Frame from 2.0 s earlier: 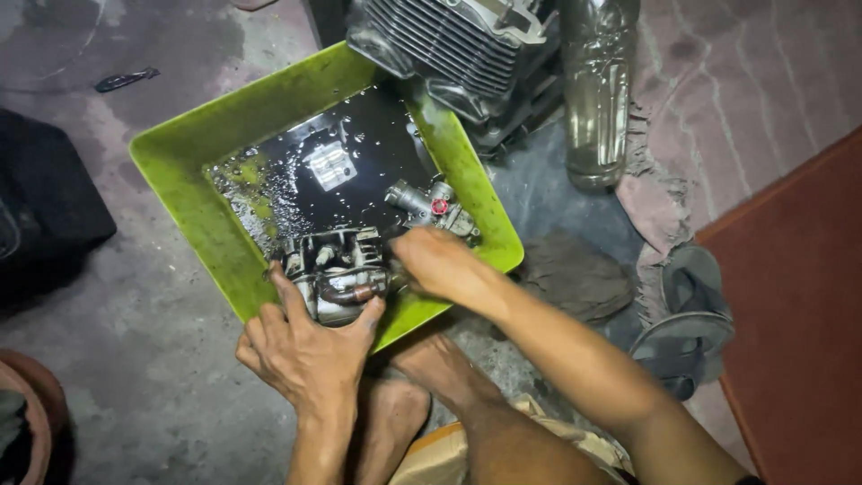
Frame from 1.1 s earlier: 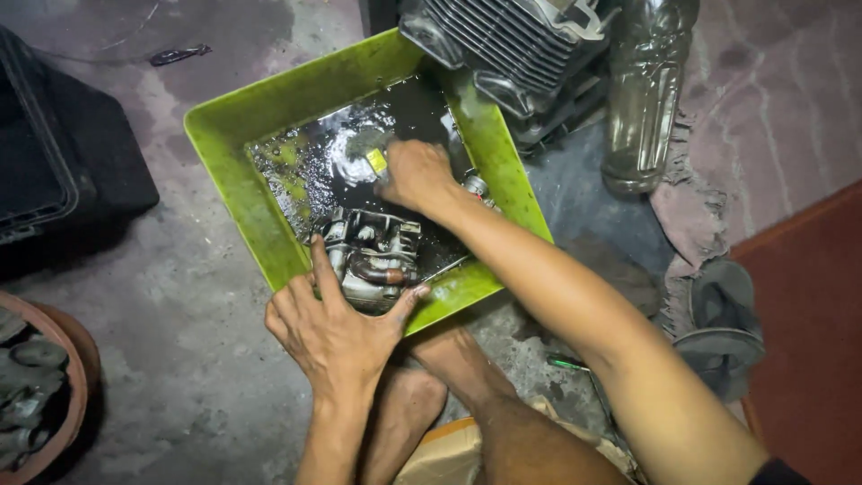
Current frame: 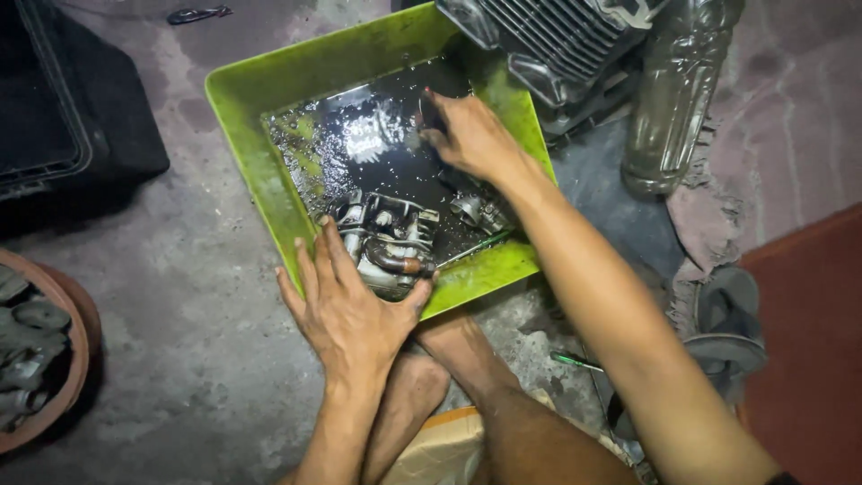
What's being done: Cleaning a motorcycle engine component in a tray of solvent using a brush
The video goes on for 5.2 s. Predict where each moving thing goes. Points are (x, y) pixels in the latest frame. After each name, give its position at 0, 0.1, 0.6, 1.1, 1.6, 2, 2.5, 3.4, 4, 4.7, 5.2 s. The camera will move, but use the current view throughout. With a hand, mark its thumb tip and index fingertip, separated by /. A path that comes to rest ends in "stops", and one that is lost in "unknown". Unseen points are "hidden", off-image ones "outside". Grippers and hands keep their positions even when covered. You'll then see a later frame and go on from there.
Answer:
finned metal cylinder head: (388, 244) (387, 243) (385, 250) (386, 250) (387, 252) (387, 246) (386, 249) (395, 258) (391, 260) stops
paintbrush with red-tipped handle: (428, 116) (413, 123) (376, 184) (415, 170) (418, 174) (420, 170) (424, 177) (439, 145) (424, 159) (400, 178) (404, 164)
left hand: (427, 280)/(325, 221) (426, 276)/(326, 221) (423, 275)/(327, 225) (424, 281)/(330, 224) (426, 280)/(332, 224) (426, 282)/(331, 224) (423, 282)/(330, 223) (410, 322)/(341, 222) (385, 321)/(347, 223) stops
right hand: (428, 135)/(425, 120) (413, 139)/(400, 124) (397, 185)/(358, 162) (377, 198)/(381, 183) (379, 201)/(387, 189) (384, 182)/(391, 177) (385, 199)/(372, 183) (440, 138)/(433, 130) (414, 172)/(396, 172) (388, 201)/(370, 199) (414, 187)/(379, 172)

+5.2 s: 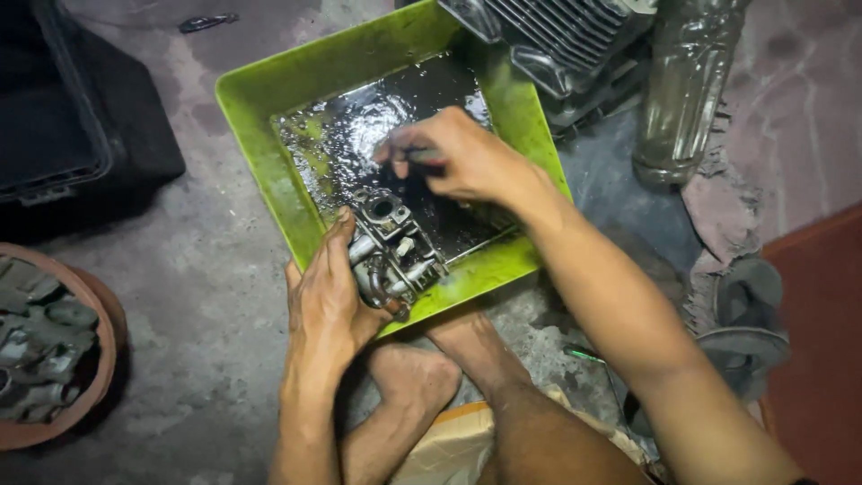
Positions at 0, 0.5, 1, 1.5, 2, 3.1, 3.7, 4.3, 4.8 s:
finned metal cylinder head: (395, 252) (398, 258) (395, 252) (392, 253) (391, 253) (395, 239) (425, 207) (416, 219) (419, 241)
paintbrush with red-tipped handle: (411, 159) (400, 183) (428, 158) (436, 156) (409, 156) (436, 135) (527, 125) (493, 164) (450, 199)
left hand: (396, 319)/(355, 222) (396, 317)/(356, 225) (397, 317)/(355, 224) (394, 318)/(354, 223) (393, 312)/(325, 204) (443, 235)/(333, 199) (433, 210)/(347, 179) (437, 264)/(364, 175) (412, 300)/(375, 178)
right hand: (421, 182)/(386, 167) (400, 197)/(383, 201) (414, 179)/(401, 181) (427, 175)/(411, 169) (391, 175)/(375, 157) (416, 154)/(423, 143) (474, 129)/(481, 111) (473, 167)/(459, 148) (426, 225)/(452, 227)

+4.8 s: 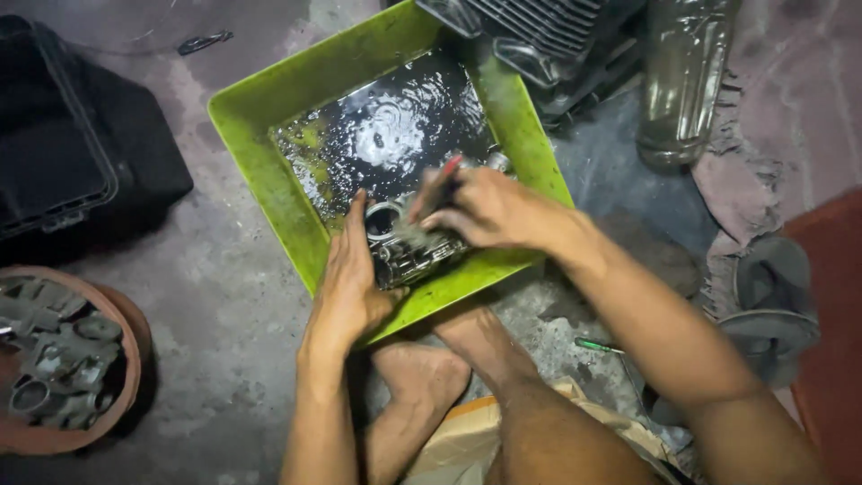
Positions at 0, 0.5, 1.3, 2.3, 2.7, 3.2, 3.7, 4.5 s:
finned metal cylinder head: (409, 242) (413, 238) (414, 244) (420, 244) (416, 241) (410, 222) stops
paintbrush with red-tipped handle: (431, 201) (459, 182) (450, 202) (468, 185) (462, 181) (454, 160) (439, 154) (452, 192)
left hand: (407, 301)/(362, 184) (405, 299)/(367, 194) (409, 303)/(374, 199) (413, 302)/(376, 197) (427, 288)/(396, 223) (423, 264)/(384, 220) (420, 267)/(385, 228) (429, 268)/(357, 190)
right hand: (408, 229)/(436, 228) (466, 207)/(476, 197) (434, 237)/(429, 210) (443, 219)/(448, 192) (443, 224)/(444, 196) (438, 184)/(442, 163) (414, 189)/(449, 177) (437, 205)/(427, 198)

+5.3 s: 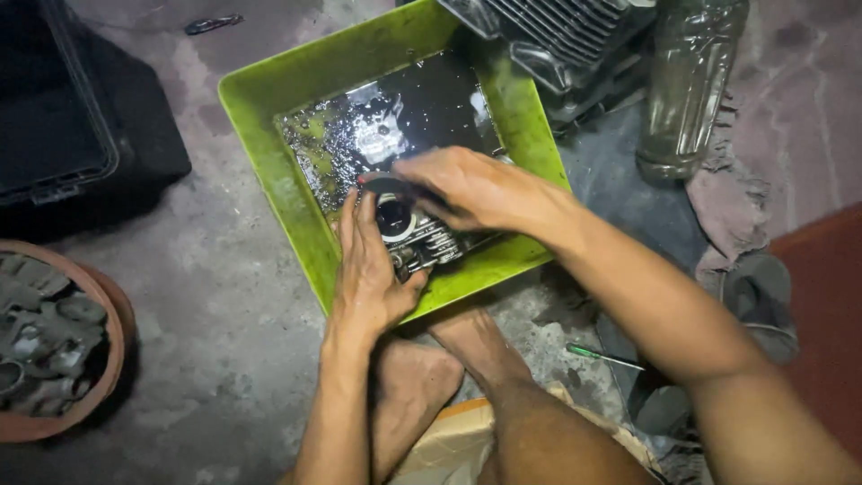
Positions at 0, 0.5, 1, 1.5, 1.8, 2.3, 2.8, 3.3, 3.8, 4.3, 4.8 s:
finned metal cylinder head: (414, 232) (416, 230) (396, 231) (401, 232) (392, 229) (387, 236) (389, 239) (386, 233) (384, 221) stops
paintbrush with red-tipped handle: (401, 190) (434, 141) (426, 181) (440, 196) (443, 120) (442, 233) (447, 240) (467, 237) (475, 220) (471, 211) (472, 212)
left hand: (423, 282)/(372, 194) (401, 288)/(377, 175) (444, 251)/(355, 189) (418, 275)/(379, 185) (395, 252)/(308, 187) (412, 278)/(359, 273) (410, 275)/(380, 282) (407, 266)/(382, 282) (409, 251)/(384, 271) (416, 247)/(394, 273) (417, 246)/(396, 276)
right hand: (416, 207)/(403, 203) (426, 172)/(425, 144) (414, 207)/(413, 190) (422, 217)/(422, 202) (457, 112)/(431, 133) (426, 240)/(428, 233) (444, 243)/(448, 229) (446, 243)/(450, 239) (442, 224)/(441, 217) (451, 215)/(453, 215) (462, 218)/(465, 214)

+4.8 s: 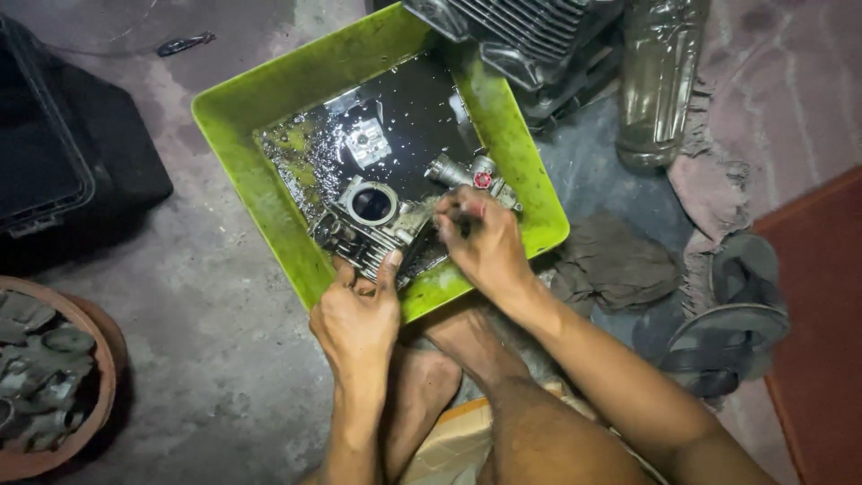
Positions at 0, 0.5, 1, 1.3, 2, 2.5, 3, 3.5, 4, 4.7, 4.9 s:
paintbrush with red-tipped handle: (451, 216) (443, 235) (437, 238) (444, 206) (446, 223) (448, 243) (437, 282) (443, 281) (444, 279) (443, 220) (432, 128)
right hand: (441, 222)/(444, 217) (428, 242)/(426, 228) (429, 239)/(432, 197) (429, 225)/(444, 217) (432, 227)/(443, 224) (426, 243)/(433, 236) (454, 253)/(425, 236) (446, 248)/(427, 241) (450, 246)/(447, 228) (462, 228)/(446, 191) (423, 145)/(420, 118)

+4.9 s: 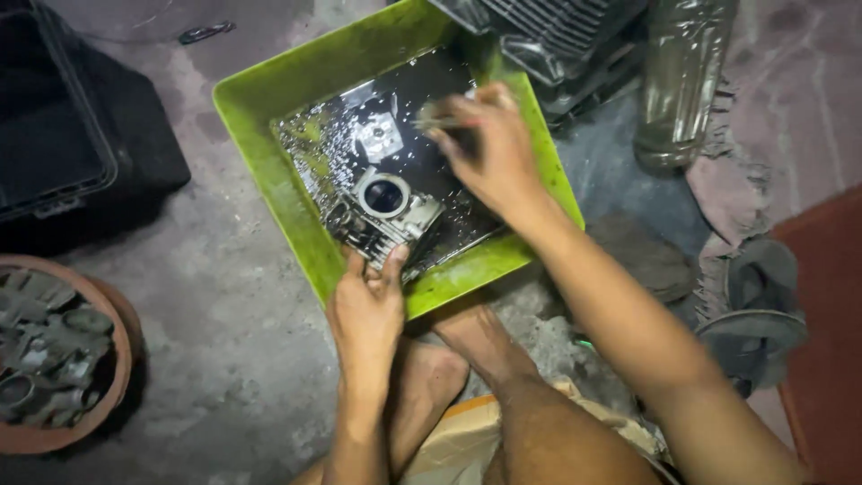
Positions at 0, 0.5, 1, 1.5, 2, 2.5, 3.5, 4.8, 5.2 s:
paintbrush with red-tipped handle: (447, 121) (410, 122) (398, 238) (395, 206) (379, 230) (403, 219) (419, 209) (419, 149) (398, 143)
left hand: (399, 253)/(386, 261) (391, 237)/(343, 217) (384, 269)/(343, 229) (388, 249)/(342, 226) (381, 262)/(341, 230) (386, 257)/(344, 226) (390, 247)/(341, 227) (389, 252)/(341, 232) (383, 256)/(341, 223)
right hand: (438, 138)/(436, 111) (415, 154)/(415, 131) (418, 230)/(397, 217) (435, 226)/(420, 196) (402, 235)/(391, 212) (426, 220)/(415, 200) (434, 213)/(415, 195) (405, 171)/(404, 157) (410, 156)/(389, 146)

